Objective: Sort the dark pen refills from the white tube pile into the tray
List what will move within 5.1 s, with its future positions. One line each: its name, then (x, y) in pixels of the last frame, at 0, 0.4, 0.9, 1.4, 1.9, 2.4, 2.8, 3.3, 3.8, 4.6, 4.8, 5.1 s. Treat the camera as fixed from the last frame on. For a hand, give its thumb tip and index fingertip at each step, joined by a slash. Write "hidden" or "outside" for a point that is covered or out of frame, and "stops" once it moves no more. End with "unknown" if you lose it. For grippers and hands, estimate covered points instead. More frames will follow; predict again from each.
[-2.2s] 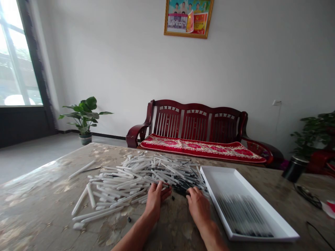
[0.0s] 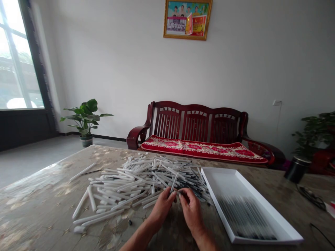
translucent white pen: (173, 185) (178, 191) (174, 189) (178, 189) (182, 192) (182, 194) (182, 189) (212, 179) (259, 193) hidden hidden hidden
left hand: (177, 190)/(176, 196) (172, 195)/(174, 199) (170, 194)/(172, 193) (171, 196)/(174, 194) (174, 198)/(179, 196) (175, 196)/(179, 196) (176, 196)/(179, 194) (178, 199)/(180, 196) (179, 199)/(181, 198) (168, 185)/(167, 183) (165, 183)/(165, 182) (162, 182)/(165, 183)
right hand: (181, 194)/(179, 193) (189, 192)/(186, 191) (195, 212)/(189, 206) (193, 187)/(192, 186) (190, 187)/(190, 187) (188, 189)/(190, 191) (183, 191)/(182, 190) (215, 173)/(214, 177) (263, 193)/(261, 195) (263, 206)/(257, 205) (225, 186)/(222, 187) (187, 178)/(187, 177)

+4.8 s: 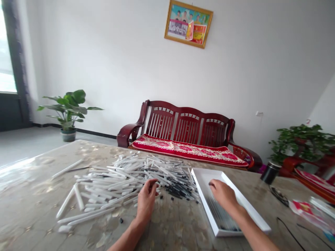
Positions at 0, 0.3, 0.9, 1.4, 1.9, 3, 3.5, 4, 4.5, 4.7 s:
translucent white pen: hidden hidden (158, 185) (158, 185) (156, 187) (159, 186) (164, 188) (159, 185) (158, 187) (161, 190)
right hand: (212, 186)/(209, 187) (178, 178)/(178, 177) (173, 188)/(170, 186) (183, 192)/(182, 190) (186, 187)/(184, 188) (178, 189)/(176, 190) (176, 189)/(173, 189) (174, 192)/(173, 193) (175, 194)/(172, 193) (174, 192)/(173, 190)

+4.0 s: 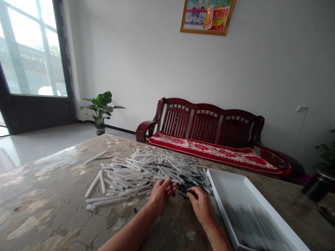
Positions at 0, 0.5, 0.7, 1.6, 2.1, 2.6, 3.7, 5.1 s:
translucent white pen: (172, 182) (171, 184) (174, 187) (177, 186) (178, 187) (178, 188) (175, 188) (171, 188)
left hand: (171, 178)/(169, 181) (173, 179)/(170, 181) (175, 180)/(173, 182) (178, 183)/(175, 184) (180, 184)/(176, 185) (180, 185)/(177, 187) (180, 186)/(177, 189) (173, 181)/(174, 187)
right hand: (188, 192)/(186, 192) (188, 194)/(185, 192) (187, 192)/(187, 189) (186, 190)/(186, 190) (187, 189)/(186, 192) (189, 189)/(187, 195) (187, 192)/(186, 199) (192, 188)/(190, 187)

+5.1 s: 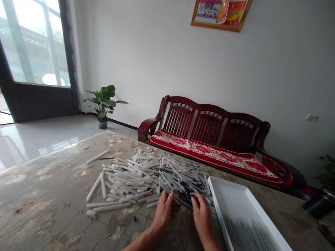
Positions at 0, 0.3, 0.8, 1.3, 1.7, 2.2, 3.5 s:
translucent white pen: (172, 197) (172, 196) (173, 188) (176, 190) (180, 194) (176, 190) (183, 196)
left hand: (175, 190)/(174, 195) (175, 190)/(174, 197) (175, 192)/(177, 197) (178, 194)/(180, 198) (180, 200)/(183, 197) (177, 195)/(179, 195) (178, 200)/(181, 199)
right hand: (193, 197)/(191, 195) (191, 196)/(188, 190) (187, 191)/(182, 183) (188, 193)/(184, 190) (195, 188)/(192, 186) (186, 201)/(177, 199) (187, 188)/(188, 189)

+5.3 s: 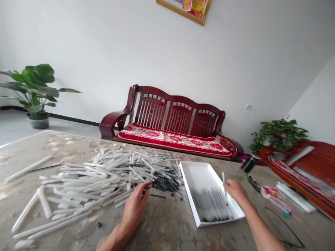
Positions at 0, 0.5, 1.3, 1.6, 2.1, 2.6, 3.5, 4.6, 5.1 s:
translucent white pen: hidden hidden (138, 192) (145, 189) (150, 190) (143, 186) (145, 186) (141, 187) (145, 186)
left hand: (147, 189)/(151, 184) (139, 184)/(139, 178) (129, 179)/(135, 184) (142, 184)/(145, 191) (147, 185)/(146, 189) (146, 183)/(143, 185) (144, 181)/(141, 184) (140, 178)/(137, 182) (144, 180)/(140, 183)

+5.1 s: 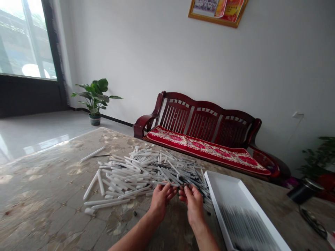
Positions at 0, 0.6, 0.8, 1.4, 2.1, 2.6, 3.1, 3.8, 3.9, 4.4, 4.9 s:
translucent white pen: (171, 188) (171, 186) (172, 187) (174, 189) (175, 191) (176, 191) (176, 191) (176, 190) (177, 190) (171, 185) (169, 185)
left hand: (171, 181)/(167, 184) (172, 182)/(168, 185) (173, 182)/(169, 185) (176, 186)/(172, 187) (177, 186)/(172, 188) (178, 188)/(174, 189) (180, 190)/(176, 190) (174, 194)/(179, 191) (175, 192)/(178, 191) (177, 185)/(175, 188) (174, 183)/(171, 190)
right hand: (185, 185)/(184, 185) (182, 187)/(181, 185) (181, 187)/(181, 186) (184, 187)/(182, 194) (185, 189)/(182, 198) (185, 190)/(183, 200) (185, 189)/(184, 203) (188, 193)/(185, 206) (195, 192)/(192, 198) (206, 190)/(204, 190) (209, 194)/(204, 192)

